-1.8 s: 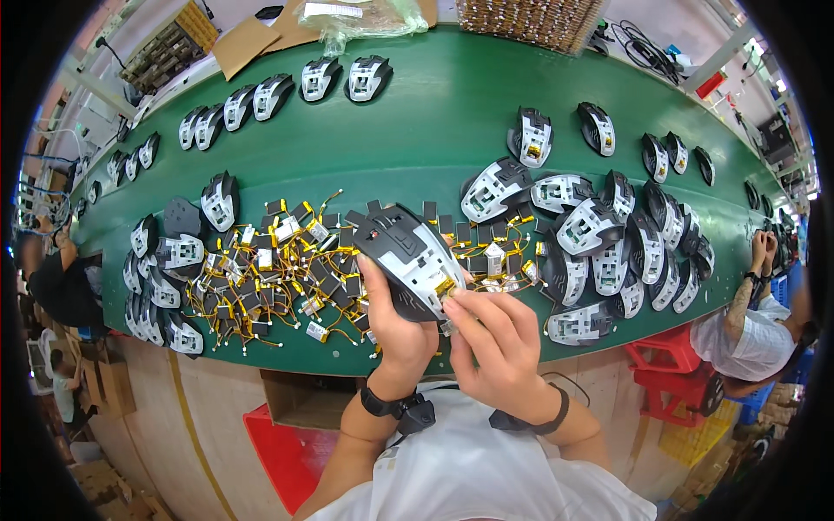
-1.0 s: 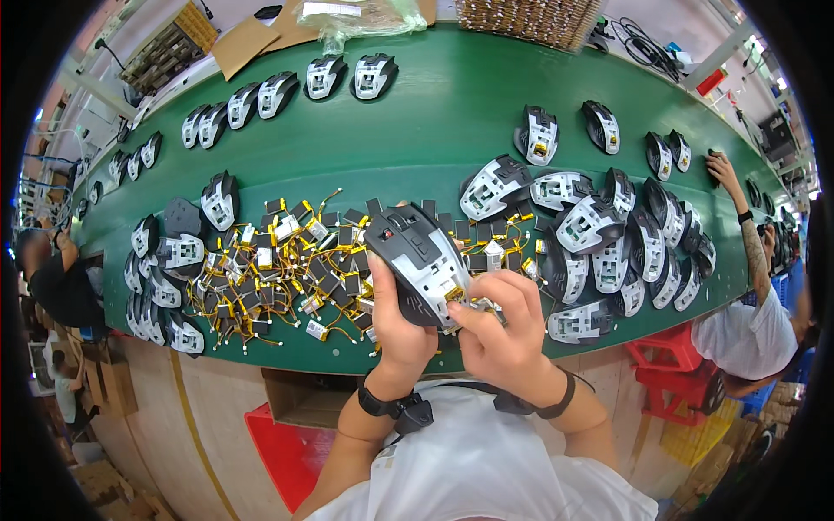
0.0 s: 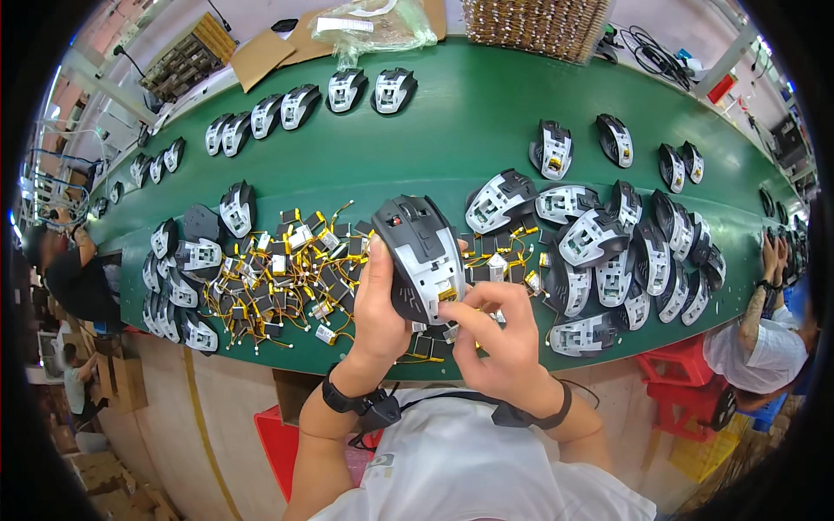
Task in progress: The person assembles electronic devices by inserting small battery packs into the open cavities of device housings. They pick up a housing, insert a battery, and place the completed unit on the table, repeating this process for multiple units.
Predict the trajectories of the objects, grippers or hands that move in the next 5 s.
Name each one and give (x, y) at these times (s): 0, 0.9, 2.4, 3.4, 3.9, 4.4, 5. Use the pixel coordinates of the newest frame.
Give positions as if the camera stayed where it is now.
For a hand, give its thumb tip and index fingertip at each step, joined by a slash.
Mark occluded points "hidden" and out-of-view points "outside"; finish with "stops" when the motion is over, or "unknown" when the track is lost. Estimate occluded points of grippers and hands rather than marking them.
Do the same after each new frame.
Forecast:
black and silver mouse housing: (421, 258) (468, 131) stops
black and silver mouse housing: (394, 90) (393, 82) (406, 268) (414, 286) (416, 283) (408, 282) (391, 295)
small battery with yellow tape: (446, 290) (468, 142) stops
left hand: (365, 239)/(434, 222) (416, 87)/(379, 73) (397, 282)/(421, 230) (375, 256)/(439, 234) (375, 256)/(437, 234) (365, 263)/(429, 229) (334, 325)/(402, 226)
right hand: (471, 332)/(447, 306) (525, 319)/(523, 304) (481, 311)/(481, 303) (473, 334)/(465, 317) (468, 327)/(460, 305) (470, 339)/(452, 315) (449, 336)/(437, 342)

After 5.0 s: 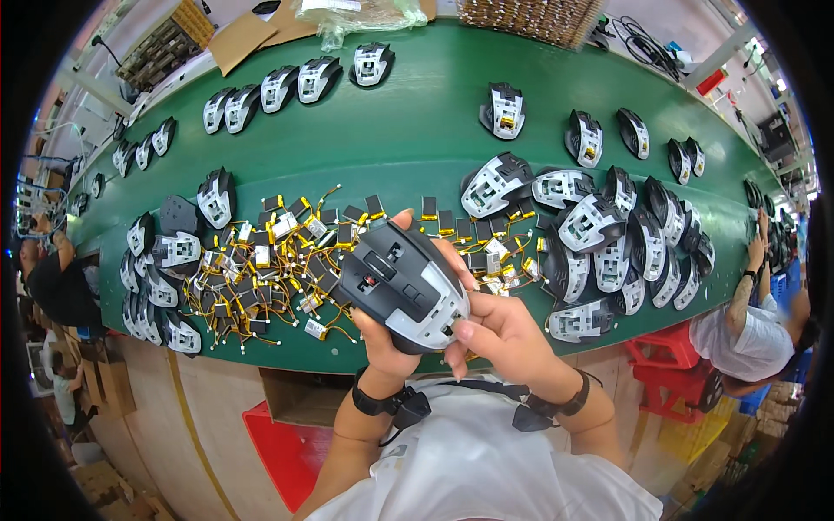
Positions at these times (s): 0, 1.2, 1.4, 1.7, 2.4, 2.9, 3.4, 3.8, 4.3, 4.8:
black and silver mouse housing: (404, 287) (409, 261) (411, 260) (420, 263) (436, 267) (438, 271) (423, 265) (417, 268) (413, 267) (419, 262)
small battery with yellow tape: hidden (449, 303) (442, 297) (447, 299) (462, 307) (463, 305) (450, 289) (450, 288) (442, 284) (446, 292)
left hand: (336, 322)/(403, 209) (350, 244)/(421, 204) (355, 238)/(424, 208) (365, 238)/(436, 214) (376, 237)/(454, 210) (381, 246)/(455, 219) (361, 248)/(435, 208) (354, 256)/(426, 210) (351, 251)/(419, 211) (359, 234)/(438, 201)
right hand: (455, 326)/(442, 333) (463, 314)/(453, 280) (475, 321)/(453, 281) (486, 325)/(457, 294) (480, 321)/(469, 304) (469, 313)/(484, 295) (464, 301)/(471, 284) (458, 304)/(472, 296) (463, 325)/(450, 302) (477, 315)/(461, 304)

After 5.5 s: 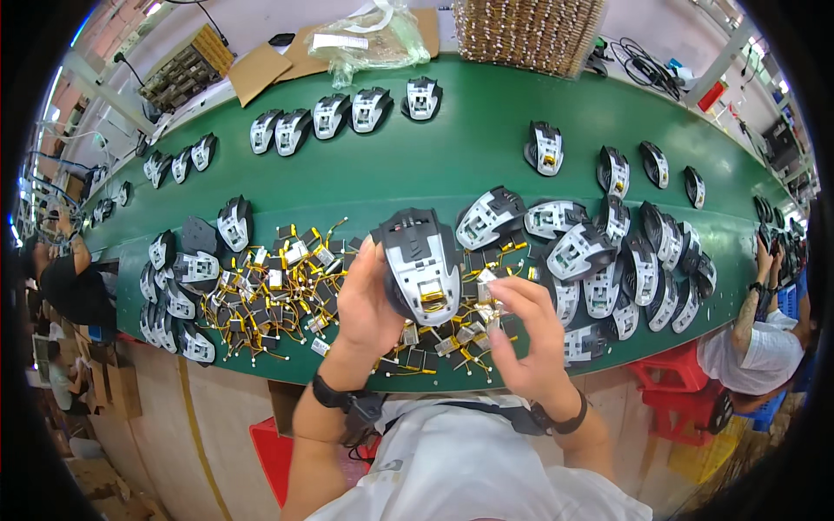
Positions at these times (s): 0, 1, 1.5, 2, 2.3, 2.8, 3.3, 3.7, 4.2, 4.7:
black and silver mouse housing: (420, 266) (498, 149) stops
black and silver mouse housing: (421, 99) (430, 92) (417, 89) (436, 236) (426, 256) (413, 275) (417, 275) (416, 272) (427, 267) (429, 295)
small battery with yellow tape: (431, 294) (493, 159) stops
small battery with yellow tape: hidden hidden (513, 277) (495, 292) (485, 306) (483, 300) (488, 300) (472, 281) (486, 297) (495, 283)
left hand: (359, 236)/(413, 218) (448, 106)/(412, 83) (424, 99)/(422, 95) (439, 281)/(434, 217) (396, 259)/(412, 232) (386, 281)/(401, 254) (394, 279)/(404, 252) (388, 275)/(409, 253) (393, 274)/(411, 242) (386, 275)/(428, 258)
right hand: (496, 334)/(494, 292) (526, 271)/(524, 264) (527, 262)/(530, 260) (497, 259)/(511, 256) (489, 285)/(491, 268) (486, 292)/(484, 273) (489, 278)/(491, 270) (491, 283)/(495, 282) (483, 283)/(486, 281) (501, 260)/(499, 259)

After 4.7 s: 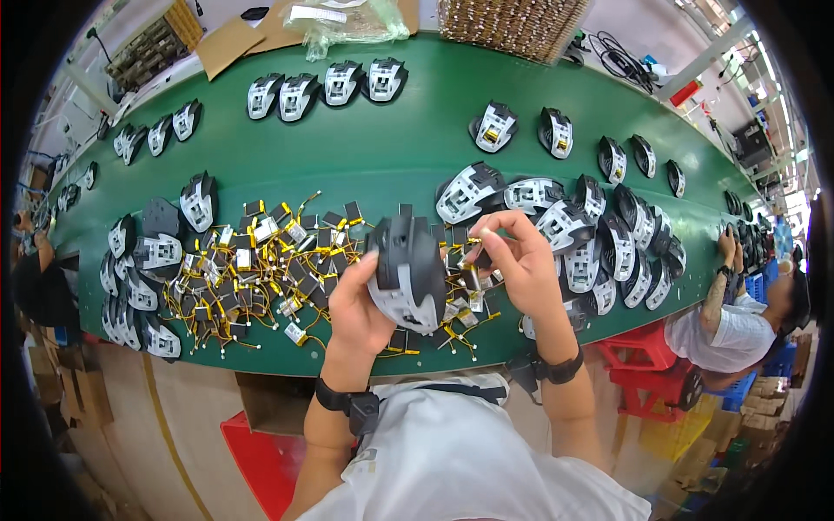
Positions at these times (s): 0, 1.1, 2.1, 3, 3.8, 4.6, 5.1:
black and silver mouse housing: (408, 272) (418, 304) (409, 309) (405, 278) (388, 302) (395, 295) (398, 293)
small battery with yellow tape: (480, 257) (458, 279) hidden hidden hidden hidden hidden
left hand: (364, 252)/(406, 233) (393, 298)/(416, 267) (369, 288)/(409, 276) (367, 261)/(414, 231) (338, 269)/(379, 230) (346, 261)/(392, 240) (349, 262)/(397, 231)
right hand: (486, 233)/(482, 232) (466, 280)/(476, 238) (458, 290)/(455, 268) (479, 287)/(481, 279) (439, 350)/(434, 333) (450, 345)/(435, 319) (452, 348)/(438, 333)

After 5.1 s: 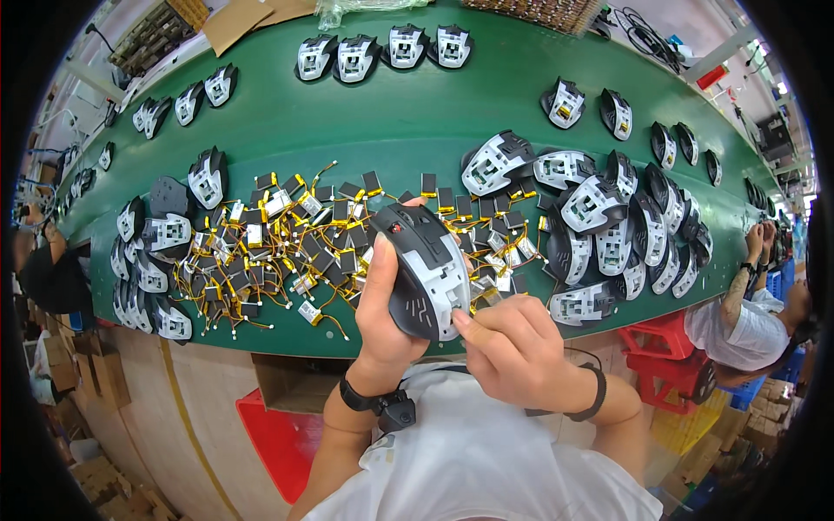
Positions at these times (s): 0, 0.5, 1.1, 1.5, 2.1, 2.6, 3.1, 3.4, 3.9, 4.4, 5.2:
black and silver mouse housing: (422, 271) (409, 259) (400, 270) (390, 258) (394, 250) (383, 263) (381, 250) (403, 253) (410, 250) (407, 251) (397, 250)
small battery with yellow tape: hidden (503, 334) hidden hidden (475, 279) (439, 299) (418, 295) (426, 294) (439, 282) (434, 275) (425, 267)
left hand: (368, 237)/(422, 204) (348, 240)/(408, 180) (341, 291)/(392, 187) (322, 262)/(376, 181) (325, 243)/(382, 178) (326, 294)/(358, 182) (310, 245)/(375, 173) (338, 229)/(406, 182) (352, 227)/(416, 182) (348, 227)/(413, 186) (339, 226)/(395, 186)
right hand: (479, 333)/(465, 317) (473, 328)/(475, 300) (446, 321)/(433, 331) (458, 307)/(445, 297) (461, 292)/(460, 260) (449, 298)/(451, 291) (433, 318)/(435, 289) (431, 315)/(437, 295) (444, 290)/(462, 271) (448, 299)/(447, 284) (444, 315)/(430, 288)

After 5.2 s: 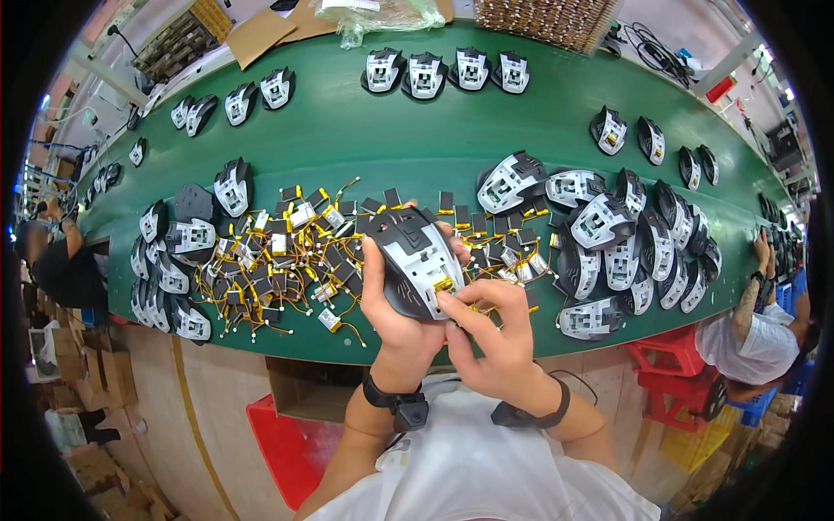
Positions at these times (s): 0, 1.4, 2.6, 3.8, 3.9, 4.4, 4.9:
black and silver mouse housing: (414, 264) (412, 269) (417, 274) (435, 257) (443, 244) (582, 127) (565, 131)
small battery with yellow tape: (440, 280) (443, 300) (448, 307) (471, 287) (482, 279) hidden hidden
left hand: (361, 240)/(414, 205) (353, 259)/(414, 203) (353, 269)/(418, 207) (377, 250)/(418, 198) (391, 233)/(428, 189) (430, 253)/(420, 201) (372, 258)/(376, 224)
right hand: (457, 326)/(444, 300) (453, 328)/(454, 313) (456, 323)/(470, 257) (457, 323)/(469, 212) (446, 304)/(444, 203) (579, 133)/(591, 108) (536, 79)/(541, 63)

